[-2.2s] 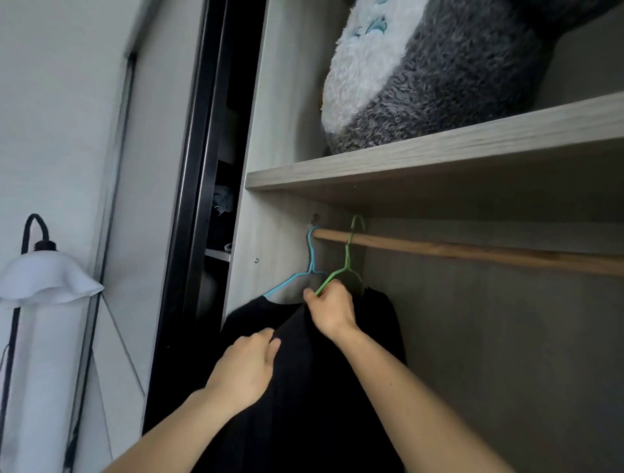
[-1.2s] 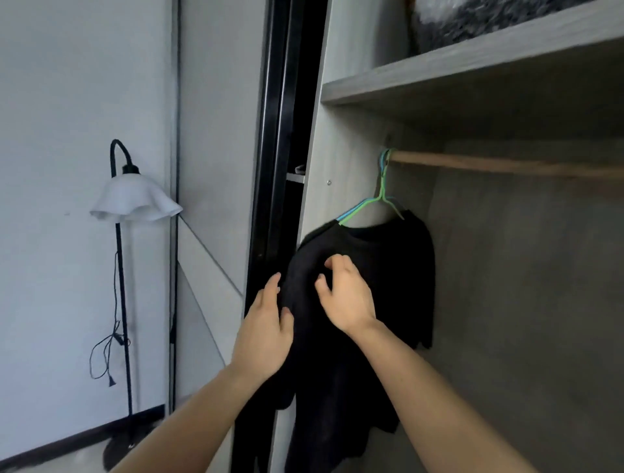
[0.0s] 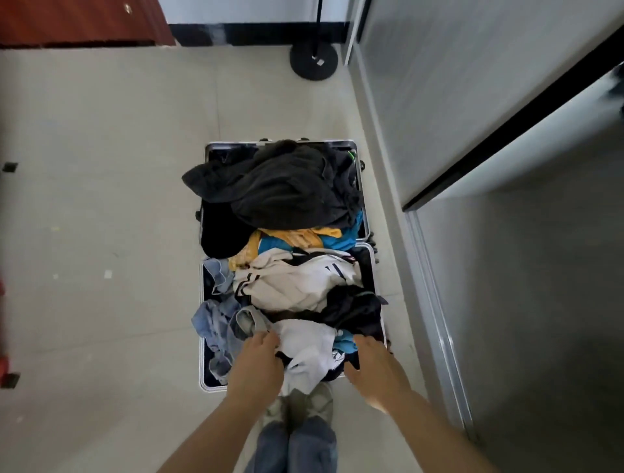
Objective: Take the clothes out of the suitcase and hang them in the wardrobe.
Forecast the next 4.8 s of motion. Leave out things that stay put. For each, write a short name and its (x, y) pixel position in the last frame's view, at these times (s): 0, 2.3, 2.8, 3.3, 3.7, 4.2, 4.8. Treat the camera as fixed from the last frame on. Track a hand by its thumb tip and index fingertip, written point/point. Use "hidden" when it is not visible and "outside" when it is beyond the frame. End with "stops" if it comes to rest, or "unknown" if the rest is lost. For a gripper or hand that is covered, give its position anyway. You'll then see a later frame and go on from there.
white button-up shirt: (306, 351) (233, 247) hidden hidden hidden hidden hidden
left hand: (272, 353)/(278, 342) (132, 260)/(152, 243) unknown
right hand: (345, 357)/(351, 337) (328, 195)/(317, 202) unknown

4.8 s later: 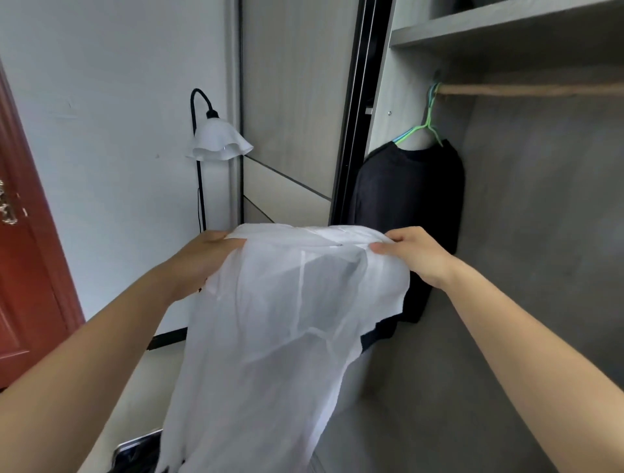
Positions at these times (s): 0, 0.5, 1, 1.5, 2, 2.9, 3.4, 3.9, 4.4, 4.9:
white button-up shirt: (273, 341) (293, 357) (360, 355) (387, 330) (411, 319) (407, 324) (428, 333) (421, 320) (456, 285) (454, 282)
left hand: (253, 238)/(257, 250) (247, 334)/(256, 333) (333, 318)/(340, 311) (354, 243)/(354, 234) (384, 200)/(375, 197) (391, 279)/(401, 285) (437, 261)/(441, 249) (433, 203)/(441, 209) (511, 187)/(497, 194) (502, 189)/(502, 197)
right hand: (370, 247)/(379, 258) (354, 225)/(337, 220) (364, 240)/(336, 240) (497, 214)/(494, 213) (531, 238)/(540, 238) (484, 190)/(464, 179) (455, 205)/(462, 196) (500, 218)/(503, 211) outside/(610, 195) outside

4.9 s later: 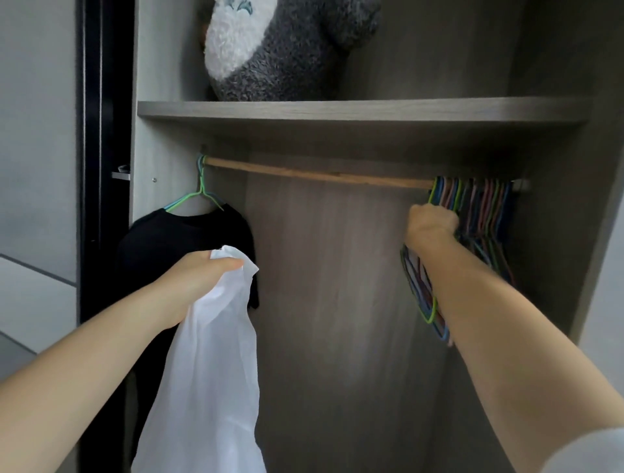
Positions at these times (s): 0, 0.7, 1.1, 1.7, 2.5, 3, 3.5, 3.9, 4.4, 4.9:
white button-up shirt: (210, 371) (147, 424) outside outside outside outside outside outside outside outside
lime green hanger: (429, 234) (295, 293) (239, 338) (196, 397) outside outside outside outside outside outside
left hand: (241, 263)/(244, 270) (191, 293)/(194, 300) (107, 304)/(106, 323) (7, 315)/outside outside outside outside outside outside unknown
right hand: (425, 222)/(421, 218) (302, 272)/(310, 290) (256, 304)/(265, 329) (179, 354)/(197, 379) (18, 413)/(24, 410) outside outside outside outside outside/(6, 455)

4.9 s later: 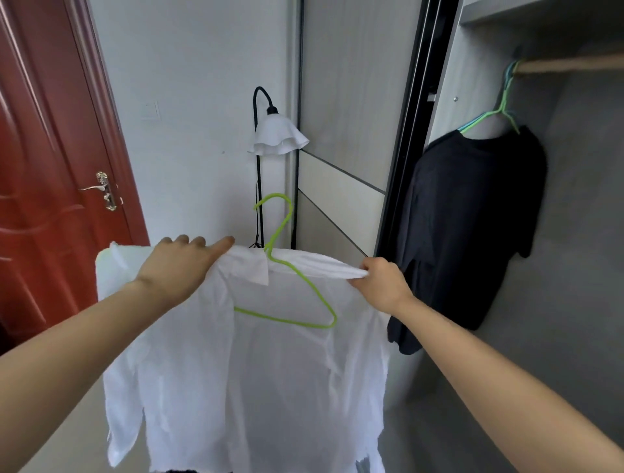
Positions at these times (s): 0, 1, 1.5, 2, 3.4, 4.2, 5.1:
white button-up shirt: (253, 361) (220, 335) (188, 301) hidden (598, 57) (408, 247) (408, 247)
lime green hanger: (265, 278) (260, 224) (293, 172) (376, 166) (556, 71) (515, 87) (515, 87)
left hand: (194, 254)/(234, 228) (210, 229)/(221, 250) (245, 209)/(246, 227) (320, 212)/(311, 230) (469, 151)/(459, 163) (397, 262)/(400, 247) outside
right hand: (353, 277)/(363, 282) (351, 222)/(369, 237) (378, 187)/(373, 188) (432, 231)/(442, 240) (505, 111)/(505, 121) (434, 231)/(441, 222) outside

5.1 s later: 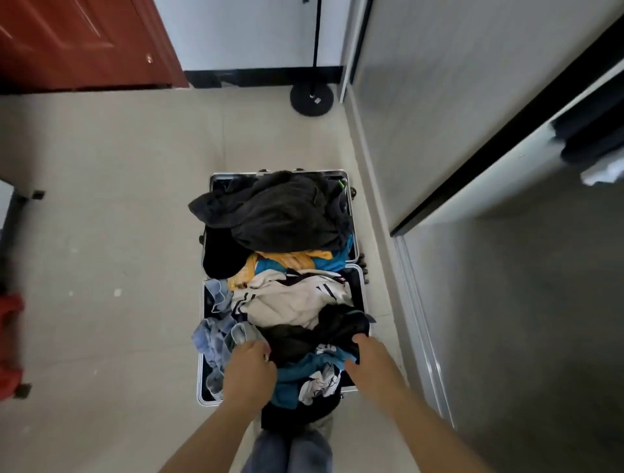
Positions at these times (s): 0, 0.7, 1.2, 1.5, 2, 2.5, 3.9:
black and teal cartoon sweatshirt: (307, 378) (312, 374) (303, 343) (299, 302) hidden hidden hidden
left hand: (265, 358)/(269, 364) (302, 385)/(293, 354) (284, 344)/(292, 348) (286, 299)/(293, 288) unknown
right hand: (346, 355)/(352, 339) (336, 354)/(337, 355) (321, 308)/(314, 307) (334, 264)/(318, 256) (485, 123)/(477, 61) unknown

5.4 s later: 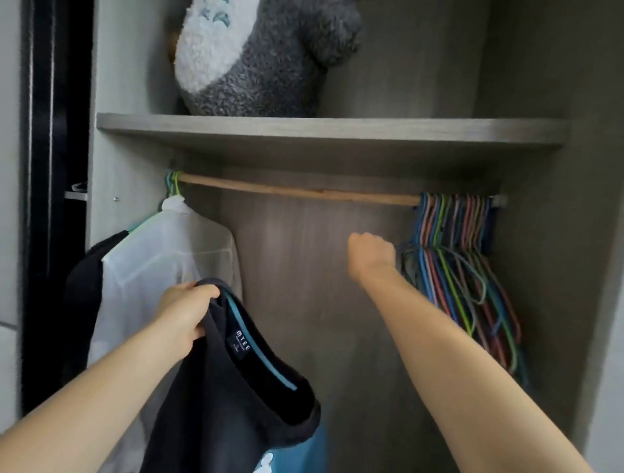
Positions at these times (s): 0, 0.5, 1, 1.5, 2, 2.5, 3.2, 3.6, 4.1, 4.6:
black and teal cartoon sweatshirt: (229, 400) (225, 387) (172, 405) outside outside outside outside outside outside (178, 445)
blue wire hanger: (415, 244) (412, 242) (368, 250) (259, 318) (69, 417) (74, 417) (84, 363) (62, 370) (37, 352) (131, 303)
left hand: (215, 293)/(217, 285) (210, 303)/(211, 296) (184, 308)/(183, 300) (132, 344)/(124, 345) outside outside outside outside outside (120, 327)/(97, 325)
right hand: (363, 252)/(357, 243) (408, 241)/(400, 242) (361, 239)/(366, 247) (279, 280)/(277, 295) (104, 370)/(96, 417) (49, 421)/(73, 453) (68, 347)/(84, 360) (24, 362)/(47, 377) (149, 382)/(149, 379) (186, 331)/(192, 326)

